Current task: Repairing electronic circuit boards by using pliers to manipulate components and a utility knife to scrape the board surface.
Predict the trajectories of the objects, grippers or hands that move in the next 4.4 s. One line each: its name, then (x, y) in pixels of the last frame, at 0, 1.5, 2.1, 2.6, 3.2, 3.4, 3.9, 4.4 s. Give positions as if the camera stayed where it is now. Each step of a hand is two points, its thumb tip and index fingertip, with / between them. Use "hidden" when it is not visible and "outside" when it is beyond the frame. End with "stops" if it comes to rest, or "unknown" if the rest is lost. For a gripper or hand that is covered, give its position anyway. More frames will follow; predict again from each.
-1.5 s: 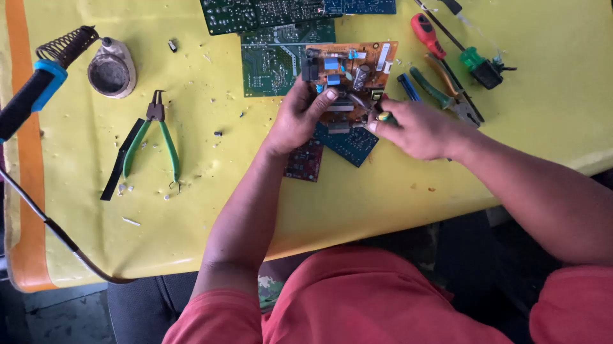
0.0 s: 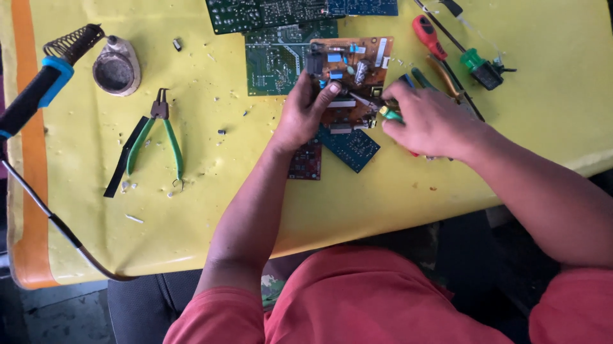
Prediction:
orange circuit board with green underside: (349, 82) (344, 81) (343, 88) (336, 107) (324, 101) (328, 99) (329, 93) (326, 70)
long-nose pliers with green and yellow handles: (380, 110) (379, 97) (395, 115) (411, 86) (430, 57) (432, 71) hidden hidden
black cylindrical capacitor: (360, 74) (360, 74) (365, 58) (369, 48) (378, 58) (378, 58) (395, 77) (401, 46)
left hand: (335, 86)/(335, 65) (329, 82)/(330, 63) (328, 78)/(322, 54) (321, 95)/(318, 53) (320, 95)/(311, 53) (324, 109)/(320, 67) (316, 99)/(319, 68) (302, 76)/(302, 54)
right hand: (387, 120)/(388, 99) (375, 106)/(392, 117) (393, 111)/(395, 126) (410, 83)/(409, 97) (421, 62)/(428, 42) (421, 83)/(434, 57) (397, 85)/(386, 62) (399, 56)/(396, 38)

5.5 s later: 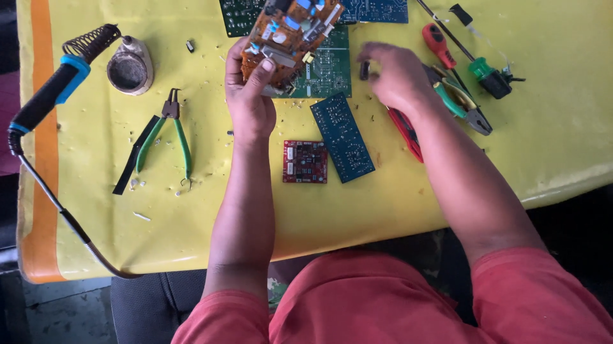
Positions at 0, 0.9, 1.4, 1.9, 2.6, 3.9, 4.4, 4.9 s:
orange circuit board with green underside: (289, 36) (336, 66) (317, 61) (320, 64) (318, 111) (325, 91) (316, 95) (324, 89)
red utility knife: (406, 132) (406, 132) (406, 132) (406, 132) (406, 132) (424, 73) (377, 102) (401, 99)
left hand: (269, 65)/(253, 42) (303, 72)/(303, 67) (279, 73)/(286, 54) (284, 71)/(284, 56) (298, 112)/(293, 110) (306, 88)/(286, 62) (300, 86)/(288, 69) (310, 88)/(295, 55)
right hand: (374, 80)/(357, 59) (405, 67)/(376, 50) (347, 150)/(346, 113) (357, 136)/(361, 109) (434, 103)/(441, 80) (402, 62)/(396, 69) (343, 110)/(344, 95) (358, 101)/(361, 88)

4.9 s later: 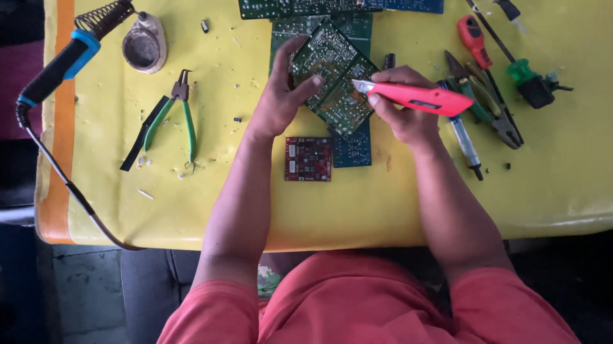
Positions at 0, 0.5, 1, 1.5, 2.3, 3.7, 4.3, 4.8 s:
red utility knife: (418, 97) (407, 92) (401, 105) (413, 95) (404, 105) (391, 115) (406, 103) (406, 102)
left hand: (319, 78)/(307, 39) (333, 95)/(301, 25) (327, 83)/(304, 25) (327, 81)/(309, 27) (326, 84)/(308, 26) (328, 85)/(297, 18) stops
right hand: (370, 96)/(374, 82) (362, 97)/(362, 80) (352, 108)/(352, 98) (364, 91)/(366, 84) (359, 91)/(368, 79) (344, 105)/(349, 96) (359, 93)/(365, 88) (357, 92)/(364, 85)

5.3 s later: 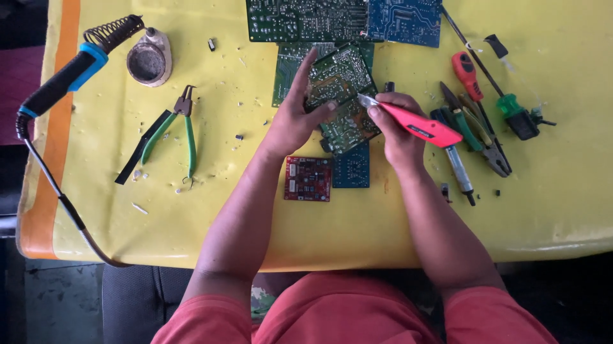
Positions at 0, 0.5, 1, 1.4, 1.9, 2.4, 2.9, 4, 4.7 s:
orange circuit board with green underside: (342, 97) (290, 68) (302, 80) (322, 97) (333, 105) (354, 130) stops
black cylindrical capacitor: (389, 88) (389, 88) (392, 87) (394, 78) (394, 77) (363, 107) (361, 106) (361, 110) (357, 111)
red utility knife: (415, 122) (448, 108) (406, 106) (425, 100) (417, 101) (418, 139) (407, 146) (406, 153) (403, 154)
left hand: (334, 107)/(313, 48) (264, 72)/(256, 50) (280, 75)/(272, 59) (306, 86)/(305, 74) (320, 94)/(316, 76) (357, 111)/(350, 70) (359, 119)/(364, 99) (368, 129)/(368, 108) (362, 122)/(368, 101)
right hand: (375, 110)/(380, 100) (438, 93)/(441, 59) (380, 101)/(398, 81) (393, 84)/(414, 71) (387, 82)/(407, 73) (363, 114)/(393, 102) (361, 115)/(386, 109) (362, 120)/(384, 118) (364, 121)/(383, 115)

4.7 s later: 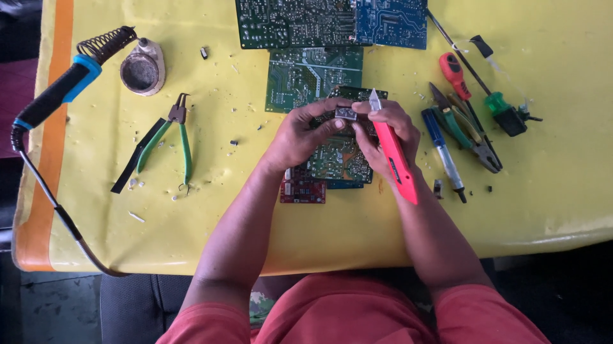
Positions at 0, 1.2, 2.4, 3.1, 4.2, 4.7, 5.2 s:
orange circuit board with green underside: (345, 135) (345, 135) (358, 122) (360, 119) (359, 126) (342, 133) (341, 130)
black cylindrical capacitor: (346, 113) (346, 112) (343, 102) (243, 58) (253, 72) stops
red utility knife: (394, 154) (420, 131) (444, 118) (451, 116) (447, 114) (425, 127) (418, 122)
left hand: (352, 124)/(357, 103) (347, 121)/(350, 100) (352, 113)/(351, 91) (246, 67)/(248, 47) (353, 122)/(352, 108) (340, 129)/(338, 115) (340, 127)/(338, 115)
right hand: (354, 123)/(372, 116) (366, 117)/(391, 99) (382, 95)/(427, 82) (394, 97)/(432, 83) (390, 103)/(423, 80) (371, 120)/(369, 108) (361, 118)/(370, 109)

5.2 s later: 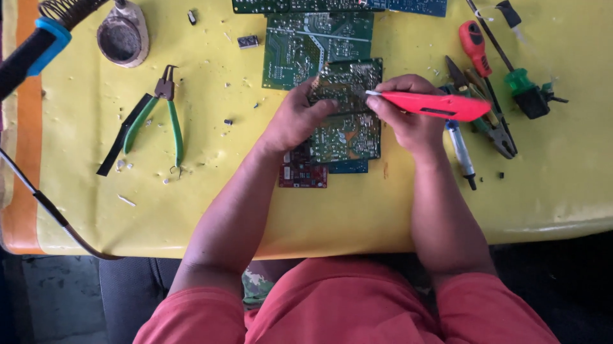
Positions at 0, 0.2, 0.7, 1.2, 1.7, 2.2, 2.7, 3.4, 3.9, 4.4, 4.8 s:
orange circuit board with green underside: (346, 111) (344, 111) (343, 104) (338, 83) (338, 84) (341, 100) (351, 116) (355, 115) (356, 112) (359, 119) (364, 124)
red utility knife: (432, 104) (418, 107) (413, 108) (437, 102) (426, 106) (427, 112) (395, 186) (388, 178) (394, 183) (399, 182) (424, 169)
left hand: (345, 108)/(343, 93) (343, 101)/(340, 93) (333, 95)/(335, 94) (320, 79)/(324, 67) (335, 98)/(327, 62) (333, 100)/(324, 73) (328, 123)/(317, 83) (334, 118)/(317, 83) (333, 119)/(320, 89) (337, 124)/(321, 90) (334, 129)/(329, 99)
right hand: (368, 97)/(379, 88) (359, 116)/(365, 107) (357, 117)/(362, 104) (383, 94)/(385, 83) (374, 94)/(380, 82) (374, 112)/(382, 99) (365, 160)/(367, 154) (364, 151)/(362, 144) (360, 160)/(362, 152) (368, 151)/(375, 146) (406, 143)/(416, 125)

